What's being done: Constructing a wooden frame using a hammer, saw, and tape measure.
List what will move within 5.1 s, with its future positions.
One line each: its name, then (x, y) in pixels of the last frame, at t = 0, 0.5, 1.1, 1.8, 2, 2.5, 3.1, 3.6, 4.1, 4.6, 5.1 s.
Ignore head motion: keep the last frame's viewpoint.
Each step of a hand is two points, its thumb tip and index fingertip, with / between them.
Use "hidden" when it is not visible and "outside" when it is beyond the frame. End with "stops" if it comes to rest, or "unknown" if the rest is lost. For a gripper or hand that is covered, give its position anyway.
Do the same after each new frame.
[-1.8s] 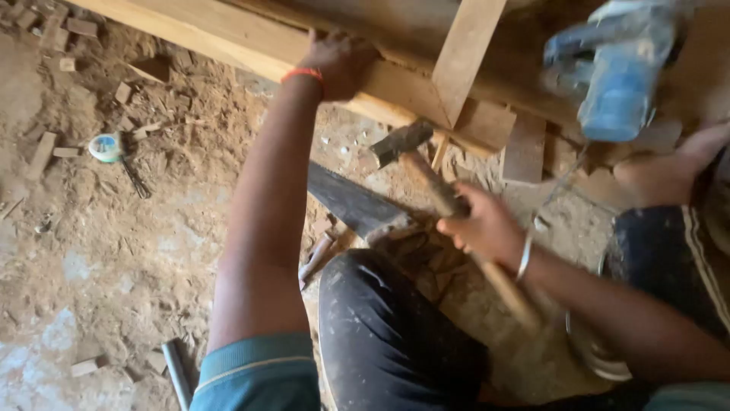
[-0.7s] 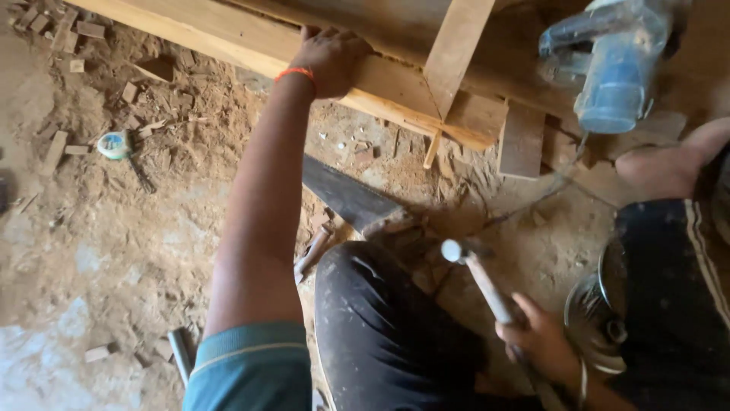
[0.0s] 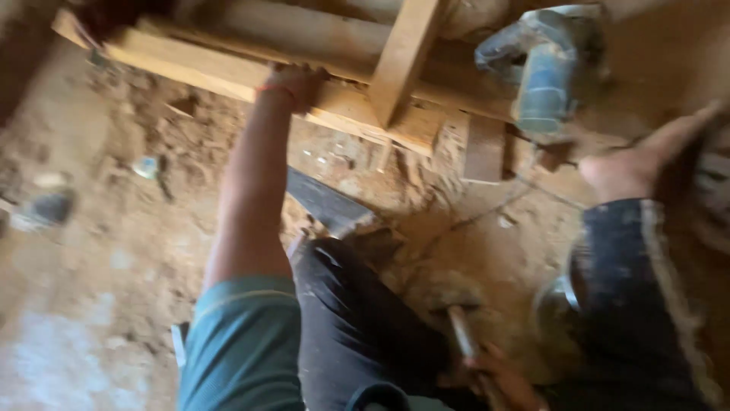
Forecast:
wooden-handled hammer: (467, 345) (467, 342) (464, 339) (468, 351) (469, 355) (470, 355) (469, 357) (465, 344) (453, 327) (460, 342) (458, 340)
left hand: (310, 101)/(331, 74) (337, 86)/(334, 54) (360, 153)/(379, 97) (370, 163)/(388, 113) (378, 168)/(388, 116) (394, 165)/(385, 118) (383, 173)/(387, 125) (363, 136)/(383, 95) (359, 144)/(384, 119) (357, 162)/(383, 122) (394, 165)/(371, 112)
right hand: (472, 361)/(482, 348) (475, 353)/(466, 364) (471, 345)/(463, 348) (470, 349)/(463, 356) (469, 353)/(462, 355) (471, 352)/(463, 357) (471, 352)/(464, 356) (468, 346)/(461, 351) (450, 331)/(446, 342) (464, 343)/(452, 340) (463, 339)/(453, 335)

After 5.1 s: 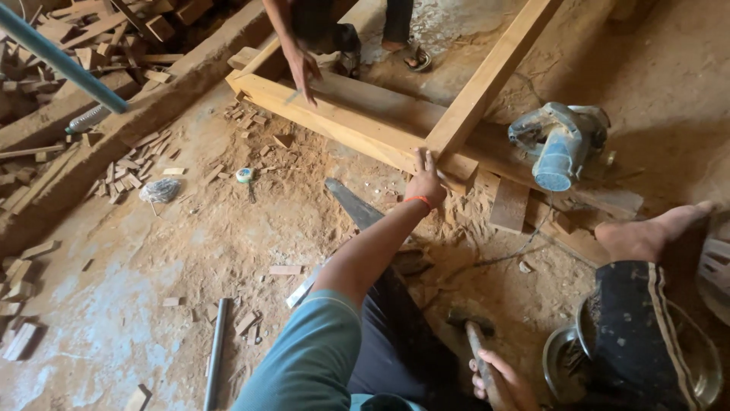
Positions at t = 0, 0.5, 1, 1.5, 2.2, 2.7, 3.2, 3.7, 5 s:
wooden-handled hammer: (479, 355) (476, 351) (482, 351) (481, 352) (478, 356) (476, 345) (474, 338) (471, 307) hidden
left hand: (437, 189)/(425, 148) (431, 191)/(425, 150) (398, 170)/(402, 137) (405, 174)/(395, 135) (406, 173)/(397, 146) (423, 177)/(429, 190) (428, 183)/(434, 192) (432, 184)/(444, 194) (435, 189)/(444, 195)
right hand: (484, 352)/(474, 352) (481, 348)/(471, 347) (488, 353)/(480, 363) (485, 363)/(474, 375) (478, 352)/(469, 363) (470, 347)/(471, 345) (465, 346)/(470, 353) (464, 325)/(471, 323) unknown

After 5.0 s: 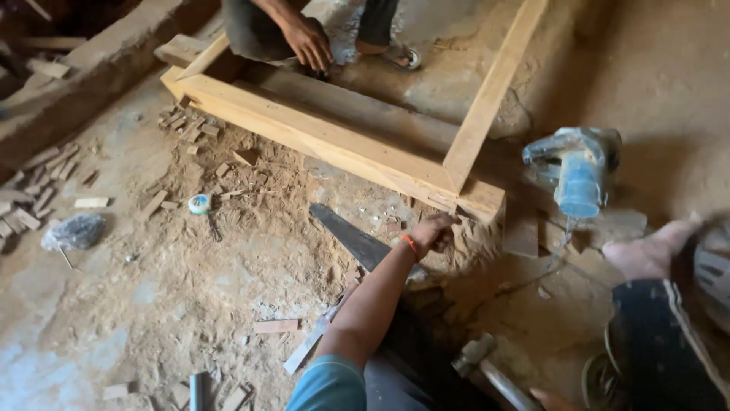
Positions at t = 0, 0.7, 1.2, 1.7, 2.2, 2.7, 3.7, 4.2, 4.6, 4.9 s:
wooden-handled hammer: hidden (506, 386) (548, 351) (539, 340) (520, 341) (526, 343) (524, 343) (579, 383) outside (587, 404)
hand saw with wooden handle: (367, 248) (367, 248) (367, 248) (367, 248) (373, 247) (394, 244) (564, 323) outside outside outside
left hand: (452, 218)/(460, 223) (434, 221)/(441, 220) (440, 208)/(441, 215) (435, 215)/(432, 229) (428, 284)/(424, 269) (443, 273)/(428, 259) (576, 360)/(549, 313) outside outside outside

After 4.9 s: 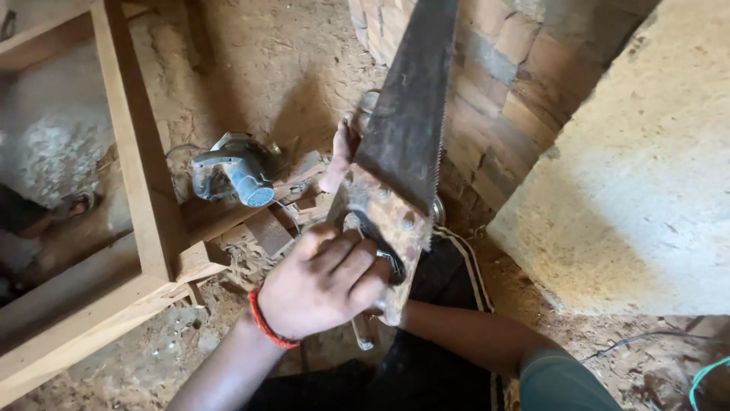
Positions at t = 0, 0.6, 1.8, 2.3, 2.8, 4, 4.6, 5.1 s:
wooden-handled hammer: (359, 325) (352, 312) (341, 277) (347, 285) (359, 290) (351, 259) (359, 266) (340, 247)
hand saw with wooden handle: (405, 131) (398, 106) (467, 81) (473, 97) (523, 74) hidden hidden hidden
left hand: (374, 278)/(375, 268) (365, 243)/(360, 234) (484, 222)/(502, 194) (480, 233)/(496, 211) (454, 336)/(484, 321) (407, 343)/(405, 326) (380, 337)/(378, 325) (377, 334)/(373, 319)
right hand: (347, 272)/(335, 264) (344, 293)/(339, 277) (352, 291)/(346, 279) (358, 287)/(350, 275) (359, 300)/(355, 281) (356, 293)/(356, 283) (363, 285)/(359, 277) (355, 270)/(346, 256)

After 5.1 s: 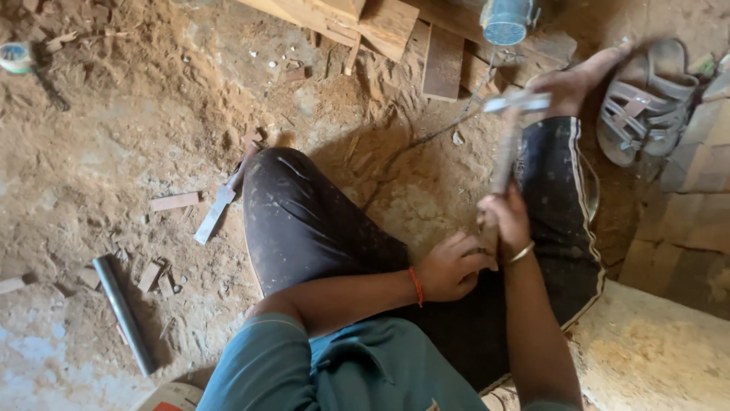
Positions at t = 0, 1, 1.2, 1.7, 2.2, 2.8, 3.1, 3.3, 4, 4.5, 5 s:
wooden-handled hammer: (503, 169) (476, 198) (490, 190) (461, 202) (457, 210) (459, 208) (450, 217) (458, 215) (467, 211) (463, 209) (536, 180)
left hand: (473, 273)/(493, 268) (474, 279)/(491, 275) (476, 278)/(493, 272) (474, 275)/(489, 271) (474, 277)/(490, 275) (474, 277)/(489, 276) (477, 278)/(493, 279) (440, 236)/(442, 225) (370, 142)/(367, 139) (343, 108)/(335, 100) (295, 59)/(299, 58)
right hand: (491, 200)/(496, 180) (485, 225)/(476, 214) (490, 217)/(482, 205) (475, 228)/(461, 211) (466, 237)/(455, 219) (466, 235)/(456, 213) (458, 239)/(449, 224) (462, 239)/(450, 231) (468, 231)/(462, 232) (467, 233)/(461, 230) (473, 225)/(499, 201)

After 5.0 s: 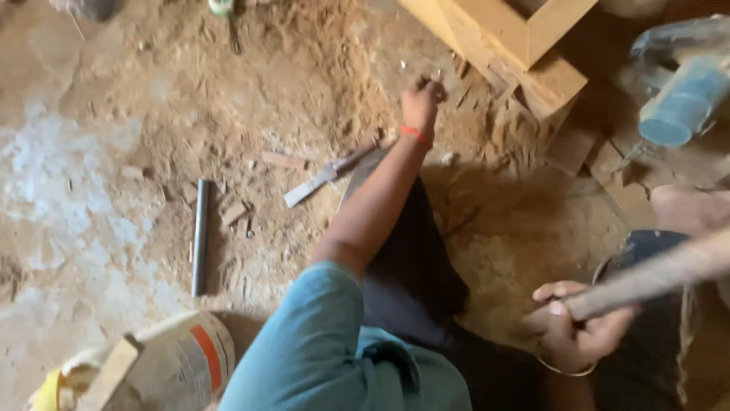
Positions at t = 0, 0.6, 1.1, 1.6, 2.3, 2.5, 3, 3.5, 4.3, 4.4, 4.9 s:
wooden-handled hammer: (650, 280) (474, 221) (484, 221) (516, 196) (517, 204) (501, 209) (495, 212) (474, 221) (502, 193) (470, 200) (472, 192)
left hand: (436, 81)/(439, 82) (435, 79)/(438, 76) (443, 78)/(447, 78) (447, 75)/(451, 72) (438, 74)/(441, 72) (436, 76)/(441, 74) (428, 74)/(430, 73) (435, 73)/(438, 79) (425, 72)/(425, 72) (424, 74)/(426, 73) (420, 67)/(422, 66)
right hand: (559, 295)/(597, 284) (473, 262)/(480, 242) (475, 260)/(477, 256) (487, 244)/(500, 232) (486, 259)/(499, 260) (482, 257)/(495, 254) (484, 267)/(491, 266) (479, 264)/(490, 257) (471, 236)/(478, 241) (465, 239)/(475, 244) (463, 248)/(474, 252)

